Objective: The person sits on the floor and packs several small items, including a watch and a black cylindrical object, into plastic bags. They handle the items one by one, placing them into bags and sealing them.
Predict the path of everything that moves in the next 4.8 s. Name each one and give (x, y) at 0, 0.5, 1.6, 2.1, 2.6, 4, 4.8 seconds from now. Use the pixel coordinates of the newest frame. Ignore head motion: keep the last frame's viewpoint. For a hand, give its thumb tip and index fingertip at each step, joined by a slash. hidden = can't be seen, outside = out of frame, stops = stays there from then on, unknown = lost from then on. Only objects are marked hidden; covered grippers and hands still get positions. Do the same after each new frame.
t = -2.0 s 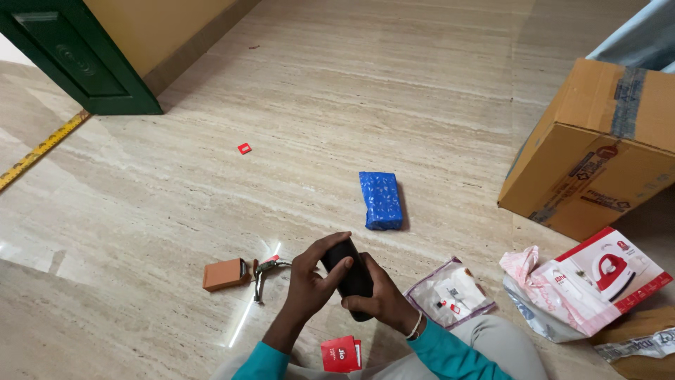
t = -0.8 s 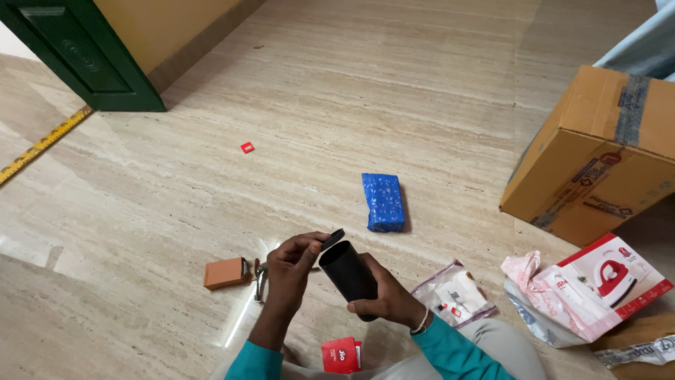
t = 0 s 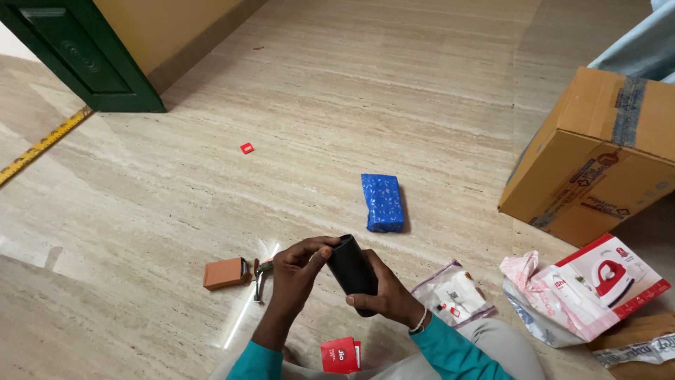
black cylindrical case: (353, 274) (354, 275) (359, 279) (360, 280) (358, 261) (358, 271) (359, 272)
left hand: (327, 250)/(332, 244) (328, 250)/(334, 244) (354, 276)/(347, 242) (351, 268)/(347, 243) (356, 269)/(343, 245) (344, 270)/(340, 239) (348, 271)/(343, 239)
right hand: (348, 300)/(350, 258) (348, 301)/(349, 260) (353, 300)/(350, 261) (352, 300)/(349, 262) (349, 282)/(370, 243) (357, 285)/(351, 258) (348, 286)/(354, 254)

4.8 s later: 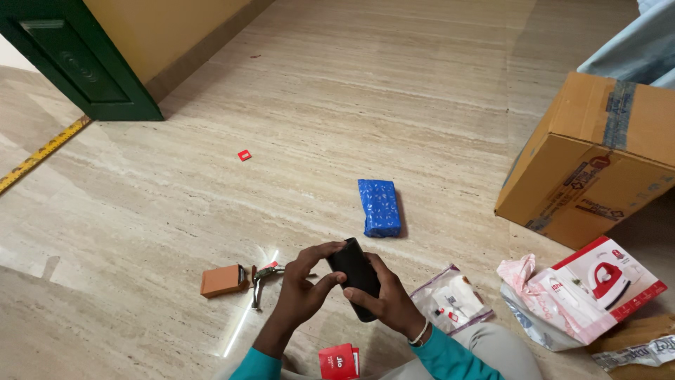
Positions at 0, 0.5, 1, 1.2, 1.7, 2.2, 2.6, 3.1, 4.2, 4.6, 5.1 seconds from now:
black cylindrical case: (356, 278) (351, 287) (355, 282) (356, 281) (344, 275) (339, 277) (334, 275) (334, 282) stops
black round lid: hidden (337, 250) (338, 249) (338, 248) (339, 247) (332, 246) (327, 245) (329, 249) (347, 270) (344, 274) (341, 276)
clear zip bag with white label: (451, 301) (451, 301) (451, 301) (451, 301) (451, 301) (450, 300) (405, 275) (380, 240) (382, 238) (377, 242) (376, 261)
left hand: (346, 277)/(340, 244) (333, 273)/(327, 257) (344, 275)/(343, 252) (349, 276)/(347, 246) (353, 273)/(335, 236) (348, 268)/(327, 237) (343, 267)/(319, 237) (341, 271)/(328, 243) (355, 296)/(347, 258) (351, 298)/(341, 251) (347, 299)/(343, 259)
right hand: (346, 292)/(352, 260) (362, 301)/(340, 272) (342, 301)/(349, 262) (343, 296)/(349, 262) (356, 278)/(357, 252) (424, 303)/(417, 269) (392, 268)/(392, 265) (398, 246)/(399, 244) (391, 251)/(384, 247) (384, 256)/(385, 248) (405, 259)/(406, 239)

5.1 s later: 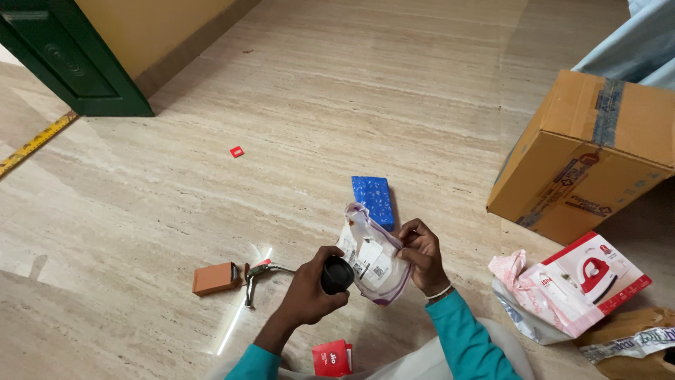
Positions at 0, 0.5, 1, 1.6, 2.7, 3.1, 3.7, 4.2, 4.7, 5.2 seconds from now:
black cylindrical case: (335, 277) (340, 289) (342, 288) (321, 293) (340, 285) (350, 268) (346, 271) (344, 271) (348, 271) (351, 276)
clear zip bag with white label: (373, 256) (381, 262) (376, 270) (357, 238) (336, 200) (328, 214) (354, 236) (332, 258) (333, 289) (334, 295)
left hand: (344, 294)/(340, 255) (339, 308)/(351, 248) (342, 301)/(344, 267) (338, 285)/(324, 254) (332, 253)/(330, 243) (313, 246)/(308, 255) (312, 253)/(313, 239) (306, 262)/(318, 239) (315, 271)/(328, 248) (327, 278)/(341, 263)
right hand: (402, 255)/(403, 235) (401, 264)/(395, 254) (398, 261)/(397, 251) (401, 240)/(412, 230) (334, 311)/(331, 275) (350, 289)/(345, 261) (348, 286)/(348, 274) (346, 294)/(354, 251) (352, 295)/(362, 242) (348, 297)/(350, 249)

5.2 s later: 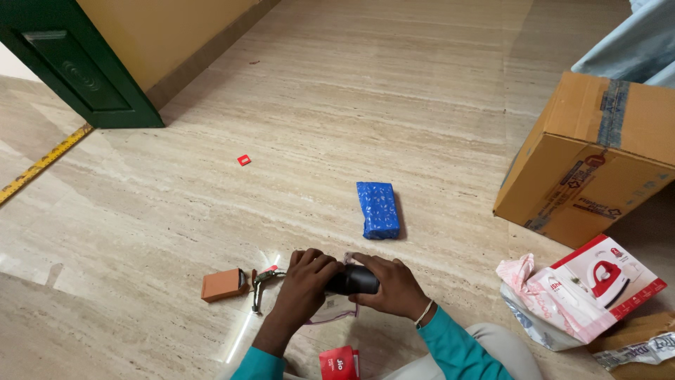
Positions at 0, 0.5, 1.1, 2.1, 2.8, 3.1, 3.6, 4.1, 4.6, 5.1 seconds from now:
black cylindrical case: (351, 280) (354, 279) (364, 252) (358, 265) (371, 256) (367, 255) (367, 262) (365, 274) (363, 280) (361, 265)
clear zip bag with white label: (334, 299) (336, 302) (338, 259) (327, 244) (338, 250) (344, 247) (347, 249) (349, 252) (350, 254) (345, 242)
left hand: (328, 282)/(341, 267) (331, 278)/(341, 257) (332, 265)/(329, 265) (332, 275)/(316, 273) (325, 272)/(326, 270) (322, 278)/(333, 271) (323, 275)/(332, 270) (336, 280)/(340, 272) (340, 280)/(345, 273) (336, 255)/(314, 224)
right hand: (350, 301)/(351, 253) (355, 294)/(357, 260) (373, 254)/(371, 242) (358, 278)/(364, 246) (379, 253)/(376, 242) (370, 259)/(374, 243) (365, 272)/(376, 243) (374, 254)/(373, 256) (365, 259)/(363, 256) (372, 249)/(357, 245)

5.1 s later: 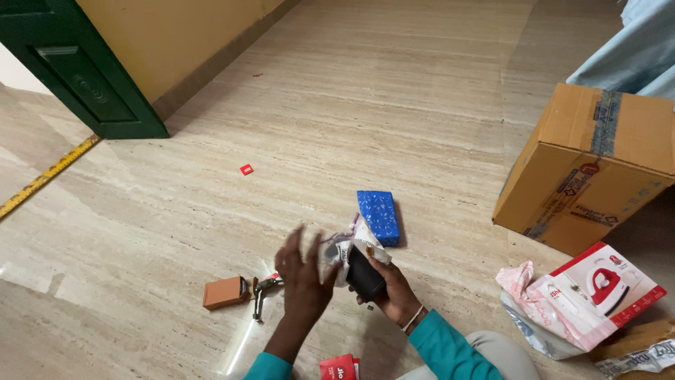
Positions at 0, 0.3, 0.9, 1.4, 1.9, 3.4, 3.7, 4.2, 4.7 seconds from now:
black cylindrical case: (363, 273) (363, 271) (352, 282) (356, 281) (356, 284) (359, 273) (370, 274) (385, 274) (405, 285)
clear zip bag with white label: (347, 250) (337, 250) (329, 256) (330, 254) (336, 262) (359, 257) (372, 261) (394, 260) (405, 261)
left hand: (338, 263)/(317, 232) (307, 250)/(281, 239) (300, 252)/(307, 233) (303, 258)/(293, 232) (331, 261)/(327, 246) (347, 264)/(356, 270) (359, 267)/(363, 277) (371, 268)/(367, 270) (405, 310)/(382, 255)
right hand: (373, 257)/(358, 253) (378, 257)/(354, 255) (366, 263)/(343, 267) (371, 264)/(353, 261) (375, 259)/(366, 255) (374, 271)/(378, 269) (381, 267)/(392, 268) (400, 255)/(407, 264) (414, 250)/(410, 252)

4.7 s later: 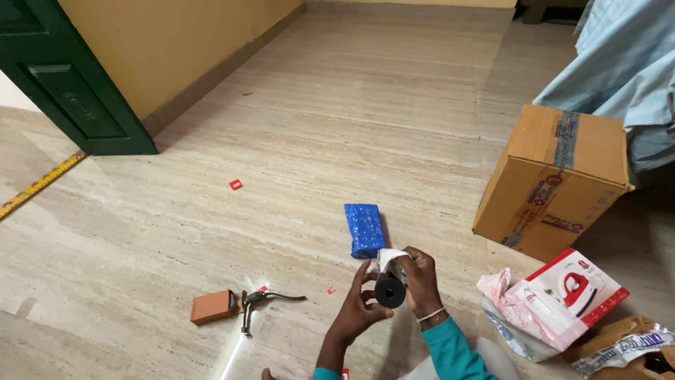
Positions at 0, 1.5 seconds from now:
black cylindrical case: (389, 290) (361, 297)
clear zip bag with white label: (389, 268) (365, 301)
left hand: (390, 315)/(368, 263) (362, 278)/(350, 258)
right hand: (398, 257)/(393, 259) (368, 286)/(369, 277)

